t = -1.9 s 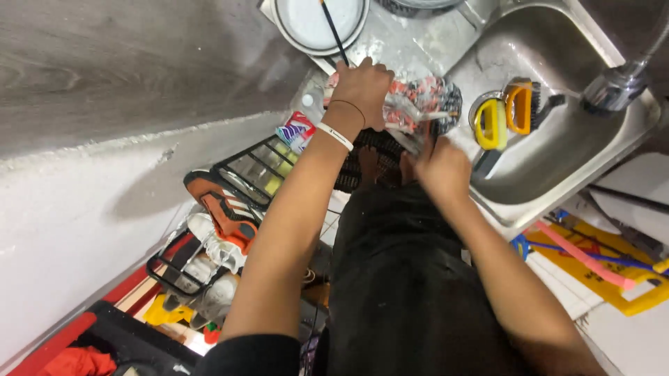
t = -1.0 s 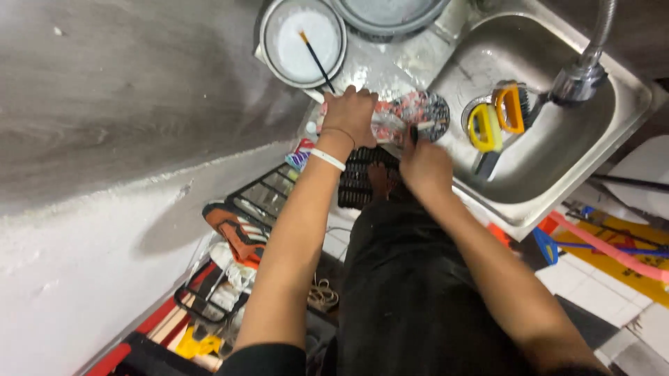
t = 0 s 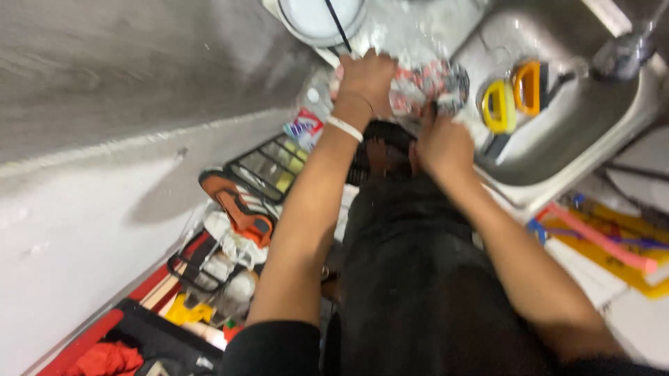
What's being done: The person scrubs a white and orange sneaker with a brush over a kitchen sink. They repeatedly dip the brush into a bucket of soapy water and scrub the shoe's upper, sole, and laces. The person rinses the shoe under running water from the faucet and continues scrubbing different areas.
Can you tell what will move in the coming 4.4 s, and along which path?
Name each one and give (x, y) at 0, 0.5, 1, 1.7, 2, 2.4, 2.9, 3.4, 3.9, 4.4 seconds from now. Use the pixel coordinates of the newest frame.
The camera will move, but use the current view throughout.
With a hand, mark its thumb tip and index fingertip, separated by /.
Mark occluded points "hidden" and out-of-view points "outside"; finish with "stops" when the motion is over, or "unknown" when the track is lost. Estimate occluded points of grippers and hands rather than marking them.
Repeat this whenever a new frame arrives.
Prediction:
white and orange sneaker: (403, 89) (398, 84) (432, 91) (420, 112) (420, 117) (416, 122) (411, 128) (402, 127) (403, 126) (422, 125)
black and orange handled scrub brush: (433, 113) (415, 80) (568, 82) outside outside (476, 86) (433, 87) (448, 93) (412, 112) (418, 116)
left hand: (380, 107)/(388, 78) (375, 99)/(386, 78) (412, 129)/(402, 78) (408, 155)/(354, 101) (414, 158)/(352, 105) (424, 162)/(360, 126) (422, 165)/(377, 128) (413, 165)/(361, 130) (409, 173)/(370, 135) (418, 177)/(395, 142)
right hand: (426, 114)/(427, 122) (407, 85)/(416, 97) (553, 92)/(554, 89) outside outside (470, 77)/(473, 88) (429, 77)/(433, 88) (399, 122)/(408, 135) (389, 118)/(398, 117) (404, 118)/(407, 113)

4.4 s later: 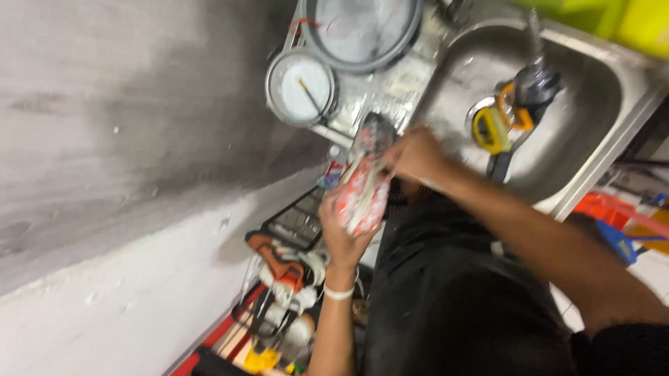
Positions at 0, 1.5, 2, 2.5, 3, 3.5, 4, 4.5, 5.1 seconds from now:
white and orange sneaker: (367, 178) (354, 179) (348, 190) (350, 184) (351, 177) (362, 169) (368, 169) (369, 172) (365, 169)
black and orange handled scrub brush: (395, 161) (390, 162) (383, 170) (380, 171) (374, 194) (386, 195) (394, 174) (518, 110) (532, 113)
left hand: (377, 219)/(346, 196) (368, 220)/(328, 186) (367, 225)/(327, 195) (372, 222)/(328, 193) (377, 213)/(330, 185) (388, 216)/(340, 177) (397, 199)/(360, 171) (395, 207)/(351, 170) (390, 201)/(349, 164)
right hand: (382, 166)/(386, 160) (375, 162)/(386, 171) (374, 158)/(386, 171) (369, 165)/(381, 172) (362, 187)/(371, 192) (379, 190)/(394, 198) (382, 182)/(391, 185) (505, 112)/(515, 118) (523, 110)/(529, 122)

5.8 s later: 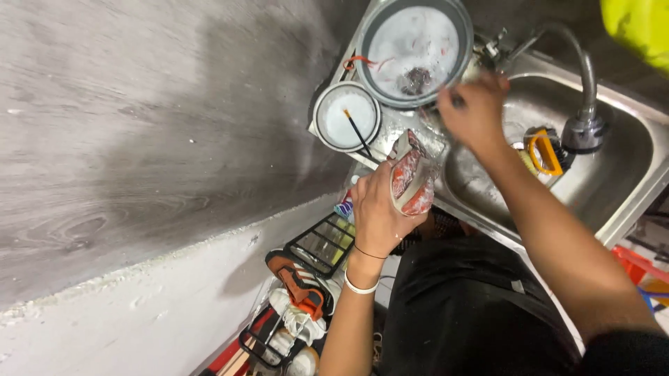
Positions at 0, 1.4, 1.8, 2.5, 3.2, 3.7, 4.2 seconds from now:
white and orange sneaker: (412, 175) (427, 183) (426, 194) (422, 207) (418, 211) stops
black and orange handled scrub brush: (460, 100) (453, 192) (452, 179) (446, 178) (434, 204) (430, 212) (447, 195)
left hand: (421, 211)/(388, 164) (454, 220)/(423, 177) (448, 226)/(409, 186) (435, 246)/(402, 205) (437, 252)/(399, 208) (438, 248)/(398, 213) (433, 251)/(393, 213)
right hand: (440, 94)/(449, 102) (430, 197)/(442, 200) (430, 186)/(438, 189) (434, 174)/(444, 180) (420, 203)/(428, 207) (416, 205)/(426, 211) (427, 194)/(435, 198)

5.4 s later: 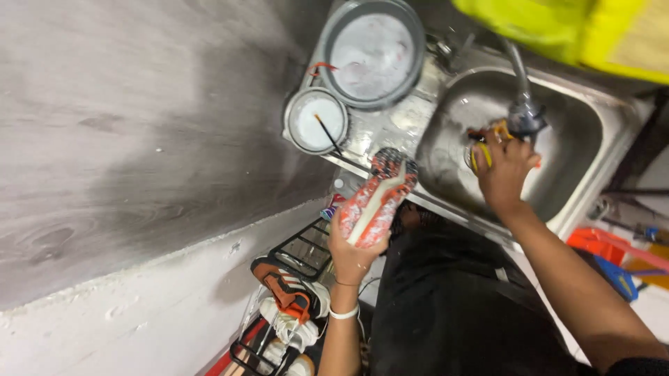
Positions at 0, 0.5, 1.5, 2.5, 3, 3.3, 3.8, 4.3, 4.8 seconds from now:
white and orange sneaker: (377, 198) (367, 181) (372, 182) (381, 166) (385, 156) (376, 152) (385, 151) (383, 153) (379, 150)
black and orange handled scrub brush: (500, 146) (392, 70) (400, 178) (414, 164) (450, 184) (410, 184) (404, 183) (396, 192) (395, 181)
left hand: (385, 227)/(343, 203) (375, 215)/(334, 185) (388, 211)/(347, 180) (376, 200)/(361, 145) (372, 193)/(362, 132) (372, 187)/(363, 128) (392, 185)/(377, 127) (390, 186)/(379, 124) (393, 182)/(380, 120)
right hand: (477, 148)/(485, 131) (381, 77)/(380, 79) (382, 178)/(391, 183) (404, 164)/(407, 157) (452, 184)/(452, 187) (411, 192)/(412, 188) (401, 188)/(405, 198) (392, 196)/(399, 203) (392, 184)/(397, 196)

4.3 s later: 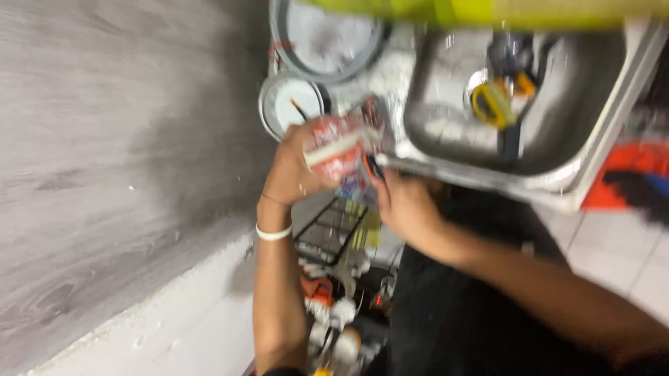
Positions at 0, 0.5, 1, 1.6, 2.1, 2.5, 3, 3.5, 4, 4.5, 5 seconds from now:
white and orange sneaker: (345, 144) (340, 141) (347, 146) (349, 140) (348, 144) (348, 136) (348, 132) (364, 114) (370, 120) (366, 121) (358, 123)
black and orange handled scrub brush: (378, 175) (375, 163) (383, 171) (387, 140) (379, 144) (374, 169) (381, 169) (387, 157) (392, 145) (378, 134) (372, 136)
left hand: (358, 179)/(334, 112) (362, 173)/(336, 107) (358, 185)/(335, 116) (358, 176)/(337, 110) (355, 184)/(340, 112) (365, 175)/(343, 98) (356, 151)/(341, 78) (369, 152)/(356, 87) (384, 158)/(380, 92) (379, 160)/(376, 93) (377, 160)/(370, 96)
right hand: (374, 181)/(386, 185) (371, 168)/(382, 177) (379, 170)/(387, 183) (379, 140)/(387, 155) (373, 143)/(379, 158) (370, 176)/(385, 186) (375, 173)/(387, 188) (381, 168)/(399, 174) (388, 157)/(415, 155) (376, 144)/(403, 141) (365, 149)/(396, 142)

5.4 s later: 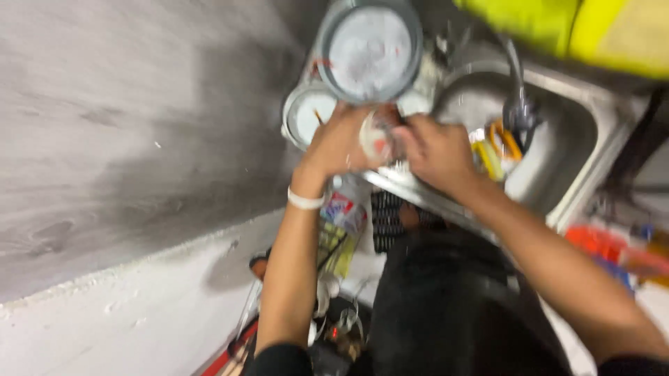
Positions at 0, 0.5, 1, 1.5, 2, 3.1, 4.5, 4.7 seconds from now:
white and orange sneaker: (380, 138) (375, 127) (387, 103) (395, 98) (391, 102) (393, 100) (393, 122) (392, 118)
black and orange handled scrub brush: (406, 129) (383, 72) (413, 101) (419, 108) (432, 121) (410, 99) (431, 139) (417, 125)
left hand: (396, 165)/(396, 110) (382, 159)/(367, 104) (398, 137)/(388, 90) (404, 129)/(393, 88) (405, 135)/(387, 90) (412, 129)/(386, 92) (403, 153)/(389, 101) (404, 151)/(389, 100)
right hand: (400, 133)/(408, 128) (387, 76)/(392, 78) (405, 104)/(411, 102) (410, 113)/(420, 106) (427, 128)/(438, 122) (405, 106)/(413, 99) (423, 144)/(430, 149) (413, 132)/(426, 143)

